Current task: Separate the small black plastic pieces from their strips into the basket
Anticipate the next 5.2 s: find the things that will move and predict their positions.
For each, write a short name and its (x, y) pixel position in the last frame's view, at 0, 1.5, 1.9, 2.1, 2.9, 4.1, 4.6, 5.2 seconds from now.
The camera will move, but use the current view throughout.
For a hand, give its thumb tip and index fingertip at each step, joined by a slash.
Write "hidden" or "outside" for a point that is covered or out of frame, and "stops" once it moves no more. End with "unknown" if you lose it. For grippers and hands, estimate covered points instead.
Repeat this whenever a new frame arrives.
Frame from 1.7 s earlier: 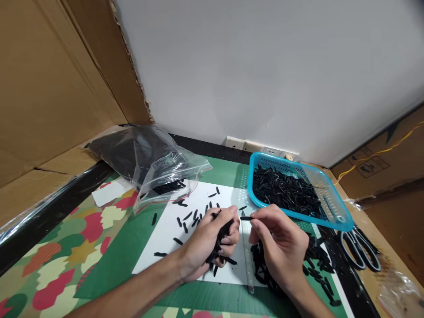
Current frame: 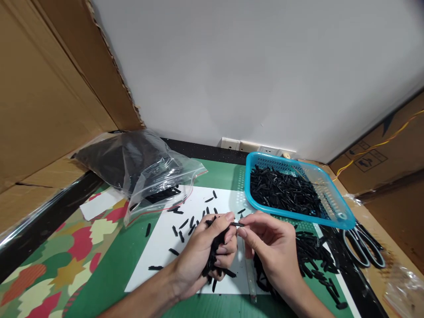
bunch of black plastic pieces: (215, 250) (219, 259) (217, 257) (217, 254) (213, 248) (228, 266) (228, 258) (229, 258)
white craft knife: (250, 273) (250, 273) (250, 273) (250, 273) (250, 273) (275, 212) (285, 204) (281, 202)
small black plastic strip: (237, 224) (247, 232) (245, 232) (244, 230) (239, 218) hidden (255, 243) (256, 237)
left hand: (235, 210)/(225, 238) (246, 219)/(232, 254) (244, 222)/(229, 253) (241, 219)/(227, 250) (236, 212)/(224, 240) (257, 236)/(235, 266) (257, 234)/(233, 263) (256, 233)/(234, 261)
right hand: (239, 228)/(237, 227) (253, 235)/(255, 232) (249, 238)/(251, 232) (248, 234)/(246, 235) (253, 236)/(248, 242) (273, 208)/(280, 205) (270, 224)/(274, 204) (265, 224)/(266, 205)

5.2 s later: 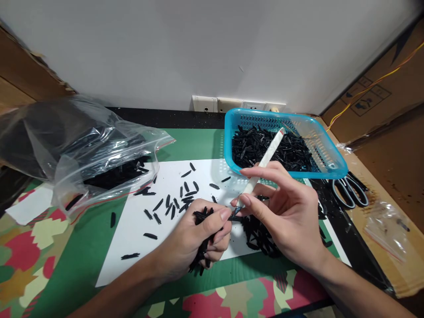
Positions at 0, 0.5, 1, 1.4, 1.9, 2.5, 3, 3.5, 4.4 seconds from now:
bunch of black plastic pieces: (202, 243) (204, 242) (202, 246) (198, 243) (185, 242) (171, 246) (171, 237) (179, 248) (195, 238)
white craft knife: (260, 168) (256, 168) (249, 178) (262, 166) (295, 175) (301, 221) (249, 248) (215, 271) (215, 271)
small black plastic strip: (235, 212) (235, 217) (237, 223) (232, 219) (221, 211) (210, 204) (203, 193) (218, 208) hidden
left hand: (233, 209)/(212, 243) (235, 207)/(214, 239) (235, 212)/(209, 249) (230, 208)/(207, 243) (216, 202)/(196, 235) (201, 196)/(183, 232) (196, 188)/(186, 221) (206, 198)/(197, 232) (219, 193)/(209, 215)
right hand: (243, 198)/(242, 175) (241, 197)/(237, 180) (236, 199)/(234, 182) (246, 195)/(269, 144) (264, 199)/(259, 202) (257, 212)/(247, 197) (234, 215)/(221, 217) (229, 216)/(225, 213) (228, 219)/(233, 211)

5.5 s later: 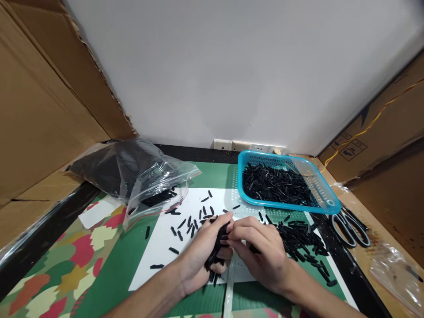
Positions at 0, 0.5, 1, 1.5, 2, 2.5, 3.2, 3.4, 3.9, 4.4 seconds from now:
small black plastic strip: (225, 237) (236, 224) (236, 221) (237, 221) (237, 222) (240, 223) (239, 222) (239, 224) (238, 222) hidden
left hand: (236, 211)/(225, 233) (235, 211)/(224, 236) (235, 211)/(225, 237) (235, 213)/(224, 238) (236, 212)/(226, 238) (235, 212)/(224, 236) (235, 213)/(225, 239) (235, 214)/(225, 240) (234, 214)/(224, 240) (227, 204)/(220, 228)
right hand: (235, 241)/(229, 243) (244, 231)/(242, 227) (242, 227)/(239, 222) (241, 226)/(240, 224) (243, 226)/(241, 224) (244, 226)/(243, 225) (242, 227)/(241, 227) (243, 228)/(242, 227) (242, 228)/(240, 225) (283, 192)/(284, 192)

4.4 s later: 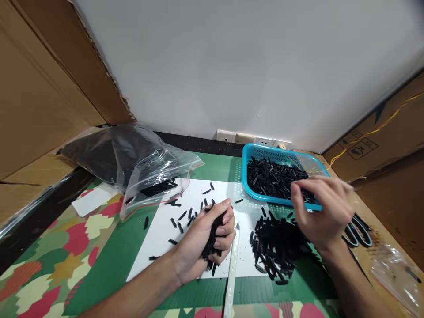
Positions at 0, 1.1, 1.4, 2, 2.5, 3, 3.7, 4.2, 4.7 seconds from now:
bunch of black plastic pieces: (213, 238) (212, 240) (215, 243) (217, 247) (217, 246) (212, 237) (207, 232) (204, 226) (204, 226)
small black plastic strip: hidden (245, 222) (244, 224) (244, 224) (245, 219) (271, 199) hidden hidden hidden
left hand: (231, 197)/(222, 222) (234, 198)/(224, 225) (240, 205)/(228, 232) (242, 212)/(228, 241) (242, 209)/(229, 239) (234, 199)/(224, 225) (223, 194)/(217, 215) (213, 194)/(210, 208) (219, 190)/(214, 211)
right hand: (290, 187)/(292, 187) (254, 230)/(248, 228) (254, 229)/(249, 232) (248, 228)/(247, 223) (251, 220)/(246, 222) (277, 204)/(274, 210) (308, 176)/(314, 170) (218, 269)/(208, 257) (246, 243)/(236, 246)

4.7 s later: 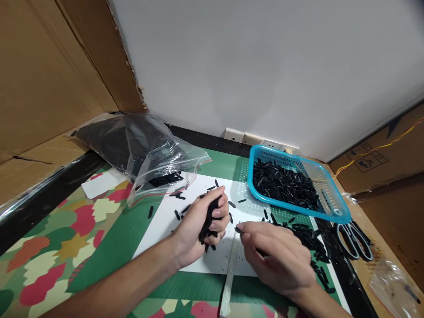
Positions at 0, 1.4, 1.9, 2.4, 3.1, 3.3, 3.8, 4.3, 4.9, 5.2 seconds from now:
bunch of black plastic pieces: (209, 221) (220, 235) (221, 239) (220, 237) (206, 223) (209, 224) (207, 221) (202, 212) (208, 214) (210, 216)
small black plastic strip: (239, 231) (247, 219) (249, 219) (245, 218) hidden hidden hidden hidden hidden hidden
small black plastic strip: hidden hidden hidden hidden hidden hidden (213, 255) (214, 248) (211, 248) (237, 226)
left hand: (225, 187)/(219, 207) (250, 207)/(230, 232) (248, 210)/(232, 234) (246, 208)/(230, 233) (223, 187)/(216, 206) (223, 188)/(216, 207) (220, 188)/(216, 206) (217, 179)/(210, 198) (228, 181)/(217, 202) (232, 185)/(219, 207)
right hand: (250, 241)/(241, 243) (251, 224)/(248, 220) (250, 224)/(248, 218) (250, 223)/(246, 221) (285, 196)/(292, 193) (232, 260)/(223, 252) (221, 281)/(212, 271) (233, 242)/(228, 247) (214, 245)/(219, 249) (242, 226)/(241, 230)

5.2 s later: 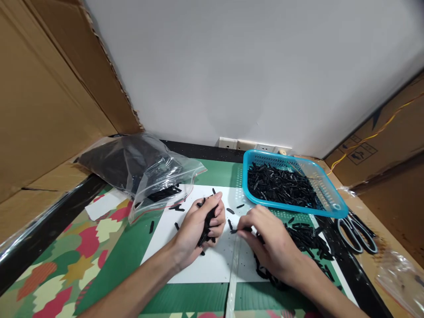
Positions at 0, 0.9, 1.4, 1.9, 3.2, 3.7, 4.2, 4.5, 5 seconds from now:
bunch of black plastic pieces: (207, 225) (216, 242) (217, 242) (216, 240) (220, 252) (217, 247) (217, 245) (218, 241) (225, 245)
small black plastic strip: (235, 231) (239, 221) (242, 220) hidden hidden hidden hidden hidden hidden
small black plastic strip: hidden hidden hidden hidden (246, 232) (243, 224) (254, 216) hidden hidden
left hand: (226, 193)/(216, 215) (238, 211)/(225, 237) (239, 212)/(227, 238) (238, 210)/(225, 235) (245, 222)/(229, 250) (240, 215)/(225, 244) (239, 213)/(226, 240) (238, 209)/(227, 235) (241, 209)/(232, 236)
right hand: (239, 231)/(239, 236) (246, 225)/(242, 223) (246, 226)/(243, 219) (299, 187)/(296, 183) (248, 240)/(249, 238) (249, 228)/(245, 229) (265, 217)/(261, 220) (288, 188)/(291, 192) (240, 229)/(240, 238)

